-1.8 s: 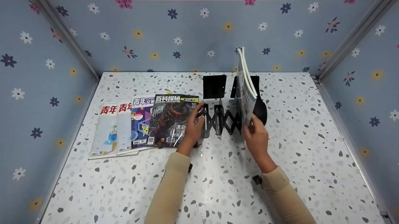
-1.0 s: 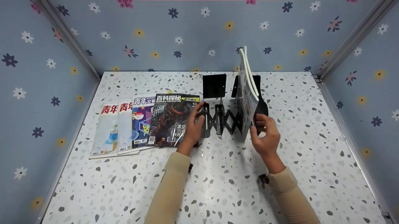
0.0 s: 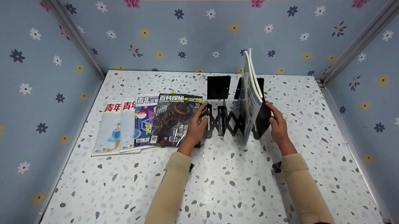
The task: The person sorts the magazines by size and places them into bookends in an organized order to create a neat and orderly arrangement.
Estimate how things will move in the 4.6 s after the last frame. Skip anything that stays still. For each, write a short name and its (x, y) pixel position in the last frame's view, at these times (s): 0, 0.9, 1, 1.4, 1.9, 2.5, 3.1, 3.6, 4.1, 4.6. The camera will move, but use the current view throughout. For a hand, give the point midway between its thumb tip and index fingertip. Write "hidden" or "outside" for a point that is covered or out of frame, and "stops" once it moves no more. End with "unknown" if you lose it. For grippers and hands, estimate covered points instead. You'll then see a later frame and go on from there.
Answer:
left hand: (202, 107) (189, 124) (185, 125) (175, 129) (162, 135) (157, 138) (158, 139) (157, 136) (153, 131) (156, 131)

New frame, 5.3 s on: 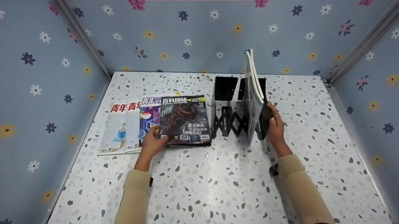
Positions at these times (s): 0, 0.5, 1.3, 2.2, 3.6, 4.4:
dark-covered science magazine: (185, 119) (183, 123) (184, 128) (184, 130) (192, 81) (225, 74)
left hand: (159, 127) (159, 128) (158, 127) (158, 124) (178, 105) (214, 97)

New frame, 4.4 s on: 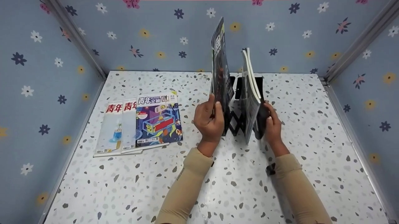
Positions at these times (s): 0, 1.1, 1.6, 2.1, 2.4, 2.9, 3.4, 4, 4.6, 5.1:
dark-covered science magazine: (221, 73) (234, 87) (235, 92) (234, 94) (234, 95) (226, 92) (224, 95) stops
left hand: (210, 98) (226, 104) (228, 109) (224, 109) (223, 108) (220, 106) (220, 109) (221, 112) (202, 113) (187, 115)

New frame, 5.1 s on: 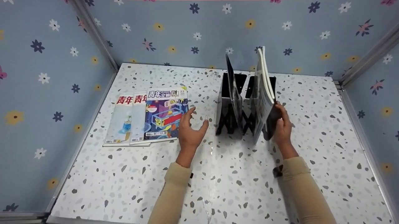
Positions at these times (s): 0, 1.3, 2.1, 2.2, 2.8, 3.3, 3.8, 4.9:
left hand: (198, 111) (154, 123) (146, 122) (146, 122) (147, 122) (147, 123) (149, 123) (148, 118)

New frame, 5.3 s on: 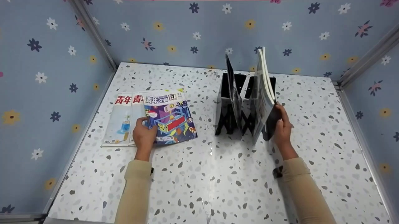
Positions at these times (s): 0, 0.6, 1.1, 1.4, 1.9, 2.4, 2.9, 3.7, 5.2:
purple illustrated magazine: (169, 118) (170, 120) (171, 121) (172, 121) (171, 115) (174, 99) (183, 69) (221, 62) (249, 92)
left hand: (147, 119) (146, 118) (146, 115) (147, 113) (149, 109) (156, 101) (167, 93) (208, 83) (239, 95)

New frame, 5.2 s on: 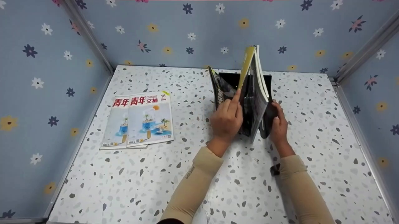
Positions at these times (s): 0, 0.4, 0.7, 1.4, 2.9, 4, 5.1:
dark-covered science magazine: (223, 94) (223, 94) (223, 94) (223, 94) (223, 94) (223, 94) (210, 99)
purple illustrated magazine: (244, 90) (245, 93) (247, 95) (246, 126) (233, 93) (235, 91) (231, 104)
left hand: (233, 94) (234, 94) (235, 97) (239, 110) (236, 100) (227, 91) (214, 98)

